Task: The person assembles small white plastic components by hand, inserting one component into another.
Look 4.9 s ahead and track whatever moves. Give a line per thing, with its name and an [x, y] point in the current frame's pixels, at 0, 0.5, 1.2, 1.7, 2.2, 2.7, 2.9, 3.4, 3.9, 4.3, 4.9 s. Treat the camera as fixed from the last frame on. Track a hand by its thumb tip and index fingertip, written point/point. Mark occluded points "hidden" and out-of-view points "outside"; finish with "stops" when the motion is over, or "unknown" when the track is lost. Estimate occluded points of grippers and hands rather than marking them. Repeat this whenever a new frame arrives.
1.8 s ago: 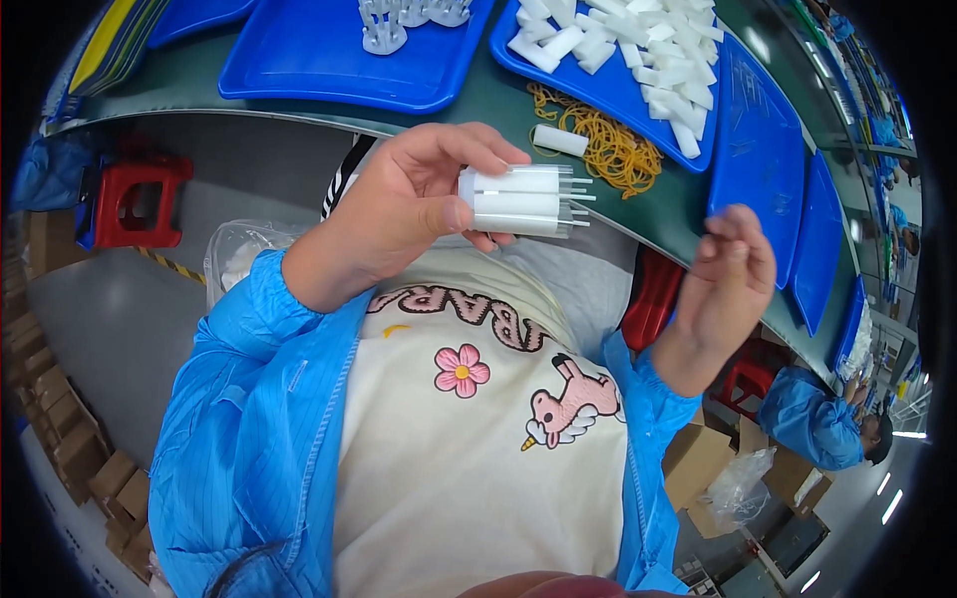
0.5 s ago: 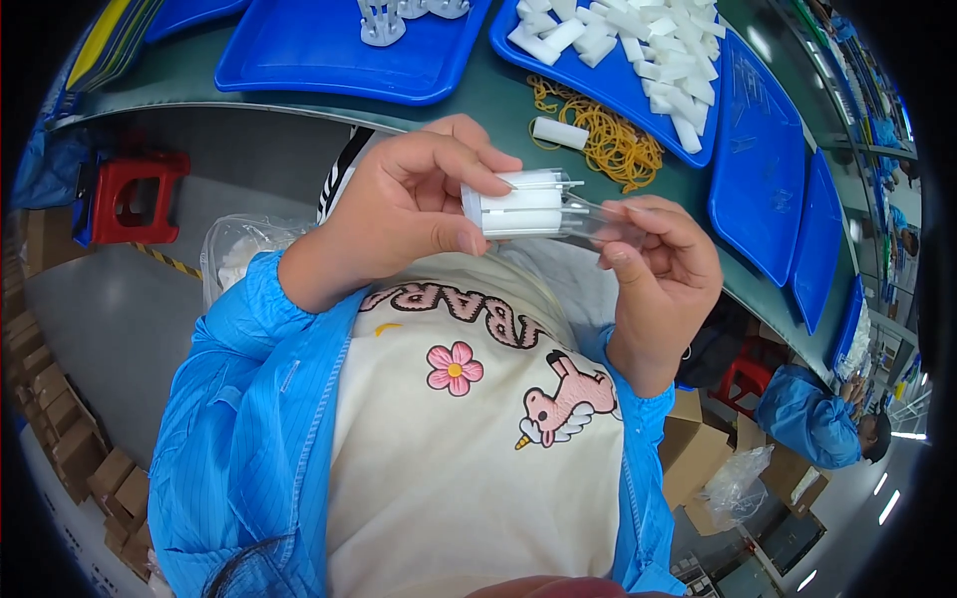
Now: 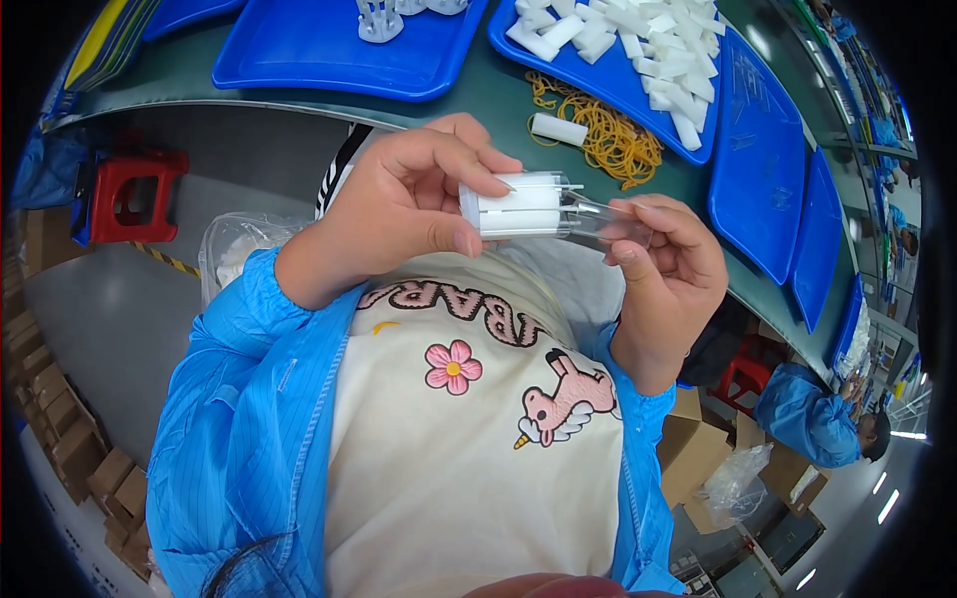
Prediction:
pronged holder filled with white inserts: [516, 205] [519, 205] [505, 212] [512, 206] [521, 210] [524, 212] [524, 214] [530, 253] [521, 267] [521, 259] [510, 276]
clear plastic divider piece: [606, 223] [595, 226] [577, 224] [565, 216] [581, 209] [556, 208] [554, 210] [550, 267] [531, 281] [531, 273] [523, 288]
left hand: [476, 264]/[494, 190] [482, 268]/[503, 191] [471, 255]/[506, 209] [487, 252]/[517, 205] [482, 280]/[509, 209] [490, 297]/[514, 216] [488, 299]/[512, 220] [465, 280]/[504, 229] [453, 312]/[489, 254] [453, 301]/[498, 245] [476, 208]/[513, 233]
right hand: [611, 245]/[641, 212] [589, 263]/[622, 228] [573, 245]/[606, 219] [555, 243]/[581, 208] [571, 224]/[611, 186] [532, 242]/[571, 199] [532, 246]/[575, 193] [556, 297]/[595, 260] [537, 315]/[576, 289] [532, 304]/[568, 281] [541, 350]/[560, 318]

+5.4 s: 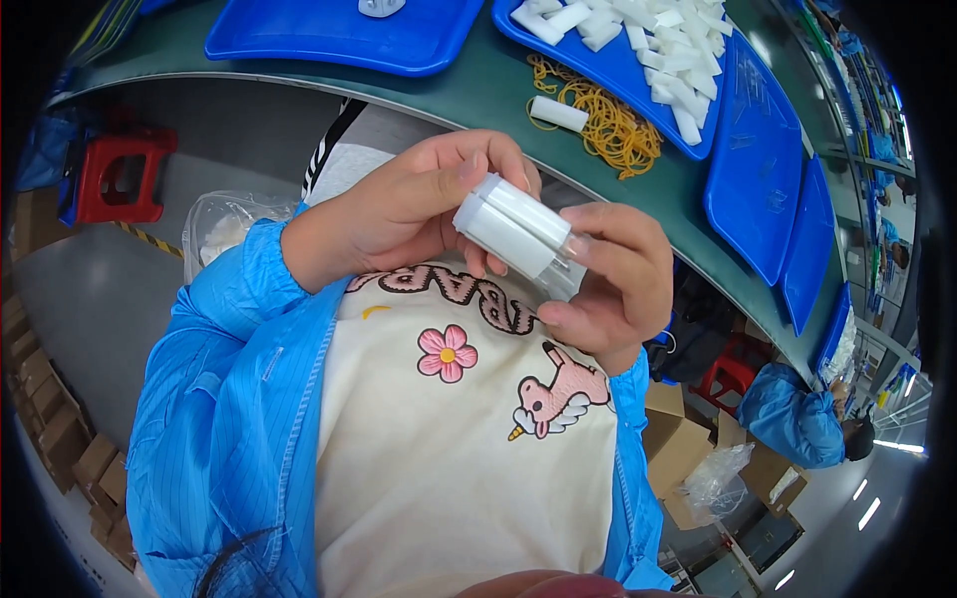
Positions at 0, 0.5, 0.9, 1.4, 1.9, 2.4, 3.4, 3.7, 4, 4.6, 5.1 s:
pronged holder filled with white inserts: [516, 230] [528, 204] [527, 200] [472, 188] [452, 174] [485, 176] [501, 181] [468, 160] [493, 179] [519, 189] [490, 171]
clear plastic divider piece: [541, 265] [545, 220] [539, 215] hidden hidden hidden hidden hidden hidden hidden hidden
yellow rubber band: hidden hidden hidden hidden hidden [546, 165] [515, 188] [536, 199] [550, 201] hidden hidden
left hand: [477, 148]/[515, 194] [479, 149]/[515, 169] [476, 145]/[512, 171] [478, 215]/[534, 140] [488, 215]/[486, 194] [526, 216]/[541, 182] [499, 244]/[535, 200] [494, 192]/[517, 134] [511, 244]/[551, 164] [503, 209]/[573, 127] [505, 214]/[524, 154]
right hand: [525, 304]/[568, 250] [539, 245]/[588, 219] [538, 241]/[576, 224] [614, 221]/[657, 209] [614, 129]/[620, 117] [589, 165]/[590, 158] [548, 256]/[516, 252] [587, 252]/[578, 258] [605, 203]/[619, 208] [496, 200]/[513, 169] [582, 197]/[591, 178]

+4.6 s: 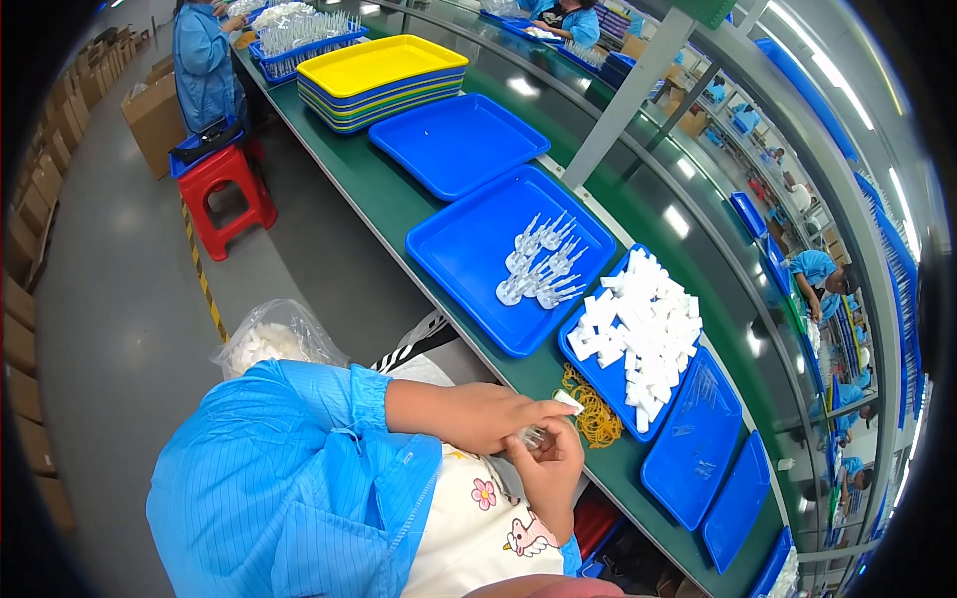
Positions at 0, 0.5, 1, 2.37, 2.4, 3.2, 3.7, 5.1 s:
pronged holder filled with white inserts: [531, 437] [521, 421] [509, 235] hidden hidden [564, 132] stops
clear pronged plastic base: [511, 290] [511, 290] [511, 290] [511, 290] [511, 290] [512, 289] [521, 291] [640, 336]
left hand: [513, 447]/[574, 410] [517, 448]/[540, 419] [516, 269]/[530, 239] [622, 212]/[635, 207] [625, 213]/[641, 207] [507, 302]/[509, 285] [517, 309]/[519, 289] [635, 362]/[648, 340]
right hand: [511, 440]/[529, 425] [564, 452]/[573, 441] [647, 466]/[651, 461] [633, 471]/[637, 467] [633, 471]/[638, 467] [620, 386]/[627, 374] [583, 383]/[599, 353] [601, 372]/[608, 360]

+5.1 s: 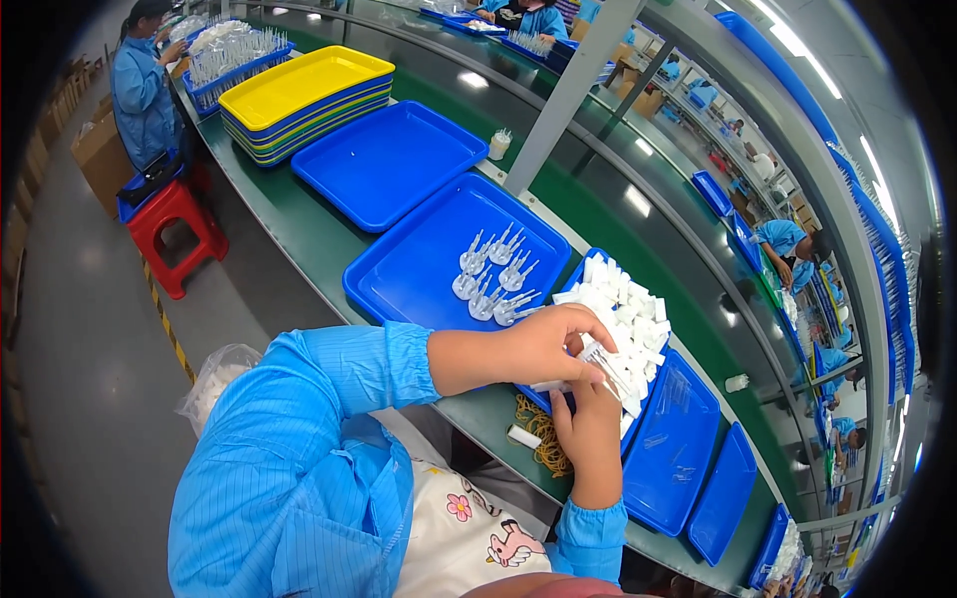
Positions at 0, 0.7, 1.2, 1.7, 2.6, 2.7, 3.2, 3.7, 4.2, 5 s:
clear pronged plastic base: [598, 360] [585, 328] [574, 325] [575, 341] [587, 341] [592, 345] [580, 332] [580, 341] [584, 332] [575, 323]
white plastic insert: hidden hidden [639, 364] [611, 372] [602, 351] [604, 355] [591, 348] [589, 363] hidden hidden
white plastic insert: hidden hidden hidden hidden [588, 380] [623, 374] [640, 369] [618, 362] hidden hidden
left hand: [595, 386]/[608, 360] [591, 346]/[600, 326] [577, 329]/[585, 309] [576, 353]/[590, 330] [583, 341]/[595, 318] [589, 344]/[600, 325] [584, 335]/[589, 314] [580, 349]/[587, 327] [583, 342]/[593, 318] [573, 336]/[585, 310]
right hand: [561, 394]/[568, 379] [580, 397]/[582, 391] [640, 378]/[646, 362] [627, 372]/[617, 377] [586, 388]/[593, 375] [620, 378]/[624, 371] [643, 371]/[655, 364] [626, 372]/[632, 361] [638, 372]/[645, 361] [618, 373]/[624, 368]

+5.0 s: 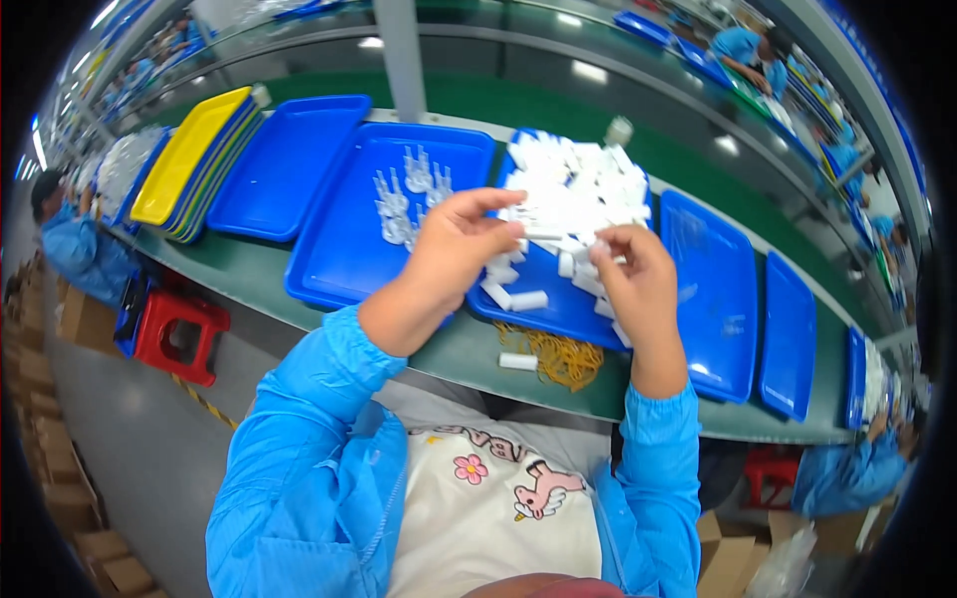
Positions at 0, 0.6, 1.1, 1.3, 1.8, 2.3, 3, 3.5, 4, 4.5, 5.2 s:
clear pronged plastic base: [534, 220] [556, 250] [521, 195] [534, 213] [539, 213] [563, 251] [562, 264] [548, 223] [537, 212] [506, 298] [523, 322]
white plastic insert: [528, 300] [528, 300] [528, 303] [542, 322] [606, 245] [590, 256] [570, 265] hidden hidden hidden hidden
white plastic insert: [517, 360] [517, 360] [517, 360] [517, 360] [517, 360] [517, 360] [517, 360] [517, 360] [515, 366] [604, 311] [581, 310]
left hand: [521, 237]/[524, 202] [539, 261]/[540, 230] [506, 212]/[500, 170] [521, 229]/[524, 197] [517, 220]/[526, 187] [538, 261]/[550, 221] [545, 280]/[559, 244] [531, 234]/[533, 202] [530, 225]/[525, 198] [533, 264]/[541, 255] [564, 330]/[579, 317]
right hand: [599, 253]/[603, 246] [604, 260]/[610, 248] [541, 314]/[539, 295] [548, 343]/[541, 322] [607, 260]/[602, 246] [604, 252]/[598, 256] [580, 263]/[581, 263] [587, 282]/[601, 279] [527, 380]/[524, 363] [610, 328]/[600, 293] [591, 349]/[578, 300]

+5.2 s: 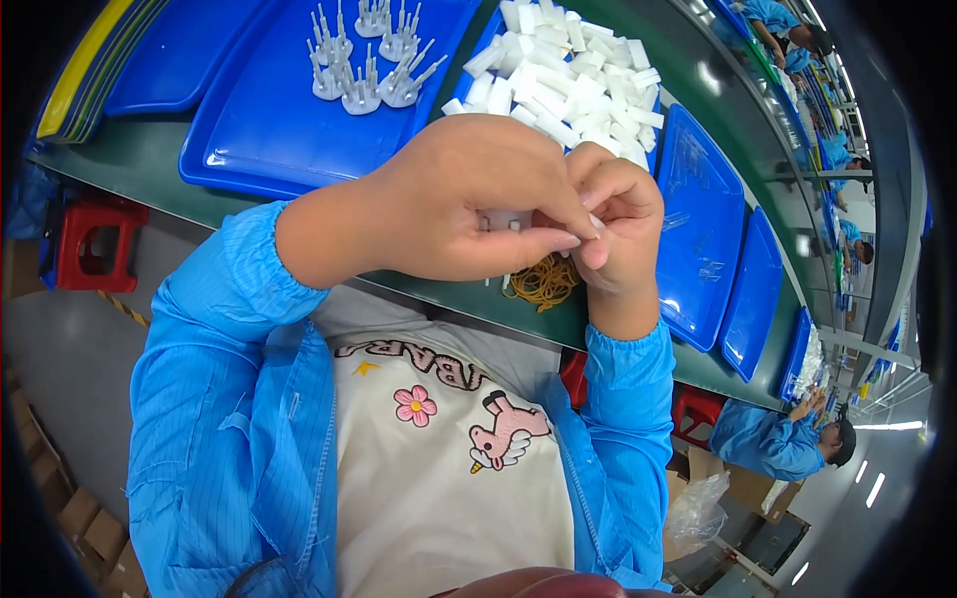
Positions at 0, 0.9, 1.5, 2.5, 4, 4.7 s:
clear pronged plastic base: [505, 224] hidden hidden [502, 245] [551, 107] [564, 119]
white plastic insert: [594, 224] [581, 205] [614, 184] [631, 238] [638, 139] [606, 152]
left hand: [560, 244]/[591, 234] [553, 224]/[562, 216] [537, 215]/[553, 216] [542, 223]/[561, 226] [524, 117]/[549, 68] [522, 135]/[554, 88]
right hand: [597, 279]/[579, 204] [572, 241]/[571, 185] [640, 206]/[618, 165] [664, 286]/[640, 223] [649, 156]/[657, 139] [604, 171]/[627, 142]

